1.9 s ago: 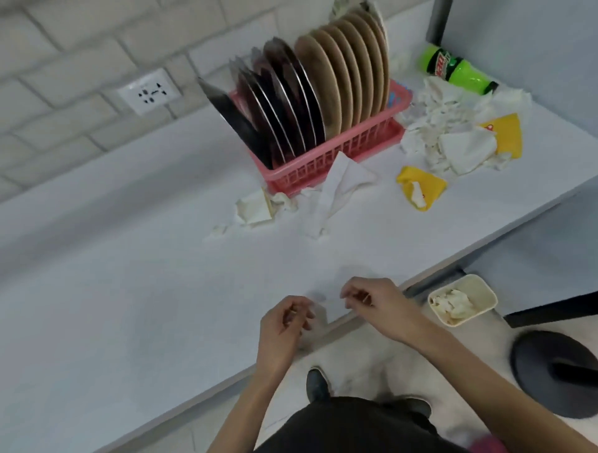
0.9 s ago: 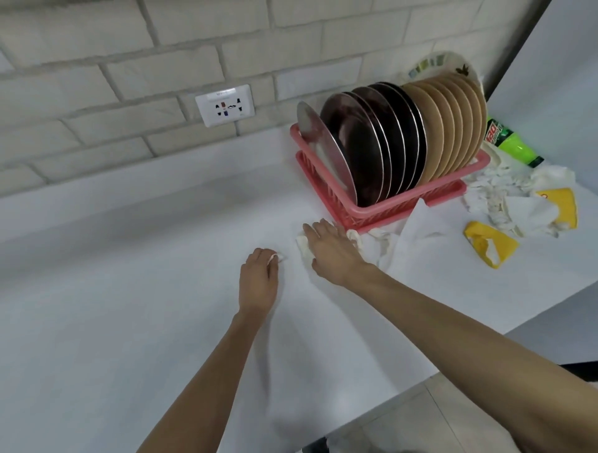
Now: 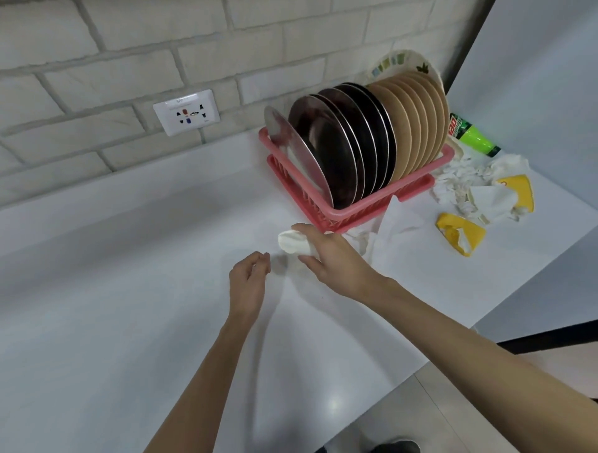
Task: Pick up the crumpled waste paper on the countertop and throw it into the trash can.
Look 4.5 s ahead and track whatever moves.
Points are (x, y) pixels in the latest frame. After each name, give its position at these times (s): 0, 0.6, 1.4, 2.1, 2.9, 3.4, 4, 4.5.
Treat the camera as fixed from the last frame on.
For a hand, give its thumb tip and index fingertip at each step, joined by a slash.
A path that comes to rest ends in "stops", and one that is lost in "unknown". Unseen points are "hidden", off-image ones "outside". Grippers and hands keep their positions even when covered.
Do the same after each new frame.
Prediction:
small crumpled white tissue: (303, 270) (341, 272) hidden hidden hidden hidden hidden hidden
flattened white paper piece: (296, 243) (377, 282) (578, 341) (558, 373) (449, 342) (437, 339) hidden hidden
left hand: (266, 256)/(262, 277) (368, 277)/(369, 267) (597, 337)/(588, 321) (565, 368)/(557, 358) (448, 337)/(444, 331) (438, 340)/(437, 341) (449, 327)/(454, 324) (422, 328)/(430, 321)
right hand: (301, 253)/(294, 226) (382, 276)/(377, 258) outside (585, 377)/(582, 369) (481, 383)/(476, 376) (464, 379)/(458, 375) (451, 359)/(451, 359) (453, 357)/(452, 356)

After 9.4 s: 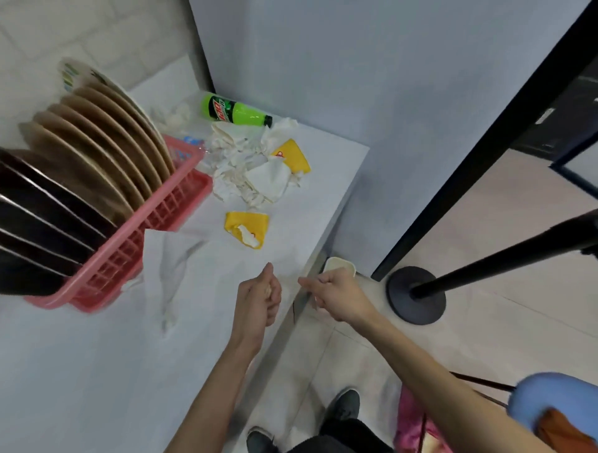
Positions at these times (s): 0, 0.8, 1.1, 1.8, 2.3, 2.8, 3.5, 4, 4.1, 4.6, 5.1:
crumpled white tissue scrap: hidden (351, 262) (344, 269) (336, 278) hidden hidden hidden hidden hidden hidden hidden
left hand: (271, 266)/(269, 301) (367, 256)/(367, 257) (356, 258)/(359, 268) (337, 278)/(340, 276) (333, 283)/(338, 274) (335, 303)/(324, 286) (342, 291)/(342, 285) (362, 291)/(365, 283) (359, 294)/(366, 285) (318, 316)/(324, 305) (162, 326)/(161, 312)
right hand: (299, 276)/(326, 300) (380, 263)/(398, 273) (371, 273)/(382, 281) (349, 294)/(356, 299) (348, 293)/(348, 295) (337, 280)/(341, 273) (362, 291)/(358, 288) (381, 291)/(374, 280) (382, 292)/(374, 280) (342, 311)/(332, 307) (219, 308)/(206, 291)

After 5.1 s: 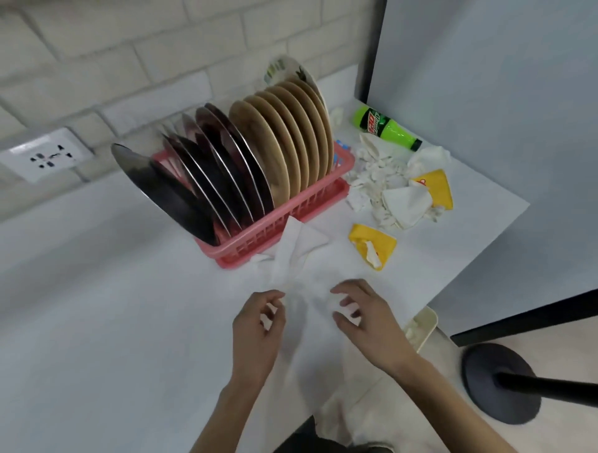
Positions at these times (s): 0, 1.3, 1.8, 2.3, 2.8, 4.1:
large white paper napkin: (295, 248) (310, 279) (339, 305) (381, 281) (425, 297) (467, 320)
crushed yellow paper cup: (372, 246) (372, 246) (372, 246) (372, 246) (372, 246) (408, 274)
left hand: (281, 309)/(288, 298) (298, 290)/(297, 280) (321, 310)/(331, 297) (333, 299)/(346, 305) (360, 286)/(370, 284) (427, 297)/(407, 258)
right hand: (335, 315)/(329, 295) (325, 279)/(322, 267) (334, 283)/(357, 292) (399, 278)/(383, 273) (403, 302)/(423, 298) (449, 314)/(459, 319)

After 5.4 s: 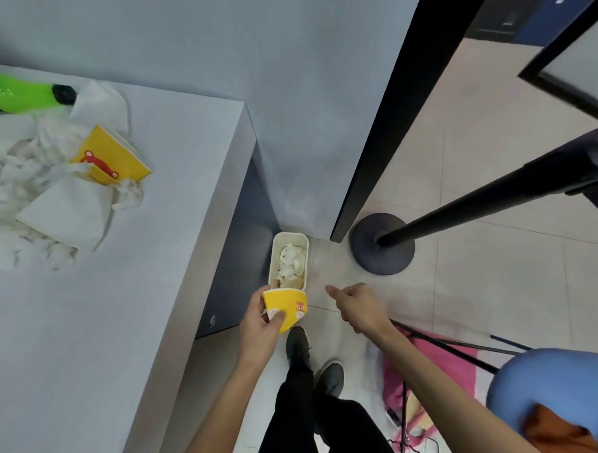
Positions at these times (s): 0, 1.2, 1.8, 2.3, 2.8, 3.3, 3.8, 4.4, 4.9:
crushed yellow paper cup: (286, 307) (293, 279) stops
left hand: (281, 314)/(275, 288) (289, 275)/(296, 267) (285, 273)/(290, 269) (283, 268)/(289, 267) (283, 291)/(292, 287) (280, 351)/(291, 346) (202, 433)/(218, 429) (88, 392)/(102, 382) (65, 275)/(33, 248)
right hand: (328, 285)/(346, 308) (297, 253)/(292, 254) (285, 253)/(283, 243) (293, 256)/(290, 255) (307, 278)/(301, 280) (319, 334)/(313, 337) (293, 390)/(285, 400) (192, 347)/(185, 367) (133, 259)/(120, 263)

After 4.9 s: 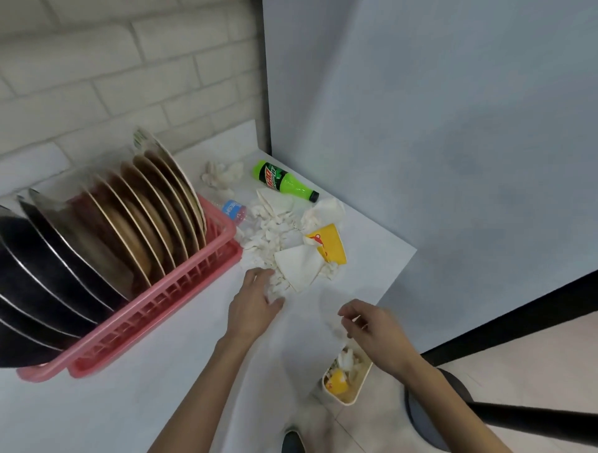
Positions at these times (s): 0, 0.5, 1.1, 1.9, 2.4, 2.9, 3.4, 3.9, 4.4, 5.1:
small white paper wad: (276, 288) (268, 303) (273, 308) (319, 360) outside (351, 419) (344, 382) (344, 373) hidden hidden
small crumpled paper ball: (328, 271) (329, 272) hidden hidden hidden hidden (372, 387) (360, 362) hidden hidden
left hand: (282, 300)/(273, 275) (273, 305)/(277, 294) (272, 316)/(288, 304) (338, 355)/(332, 379) outside (363, 422)/(367, 429) (349, 386)/(356, 386) (346, 379)/(351, 372) (344, 405)/(345, 399) (349, 406)/(351, 405)
right hand: (346, 320)/(339, 318) (327, 278)/(329, 262) (346, 291)/(341, 298) (389, 363)/(406, 397) outside (414, 443)/(401, 434) (374, 389)/(369, 383) (364, 366)/(355, 360) (367, 372)/(362, 361) (371, 386)/(369, 380)

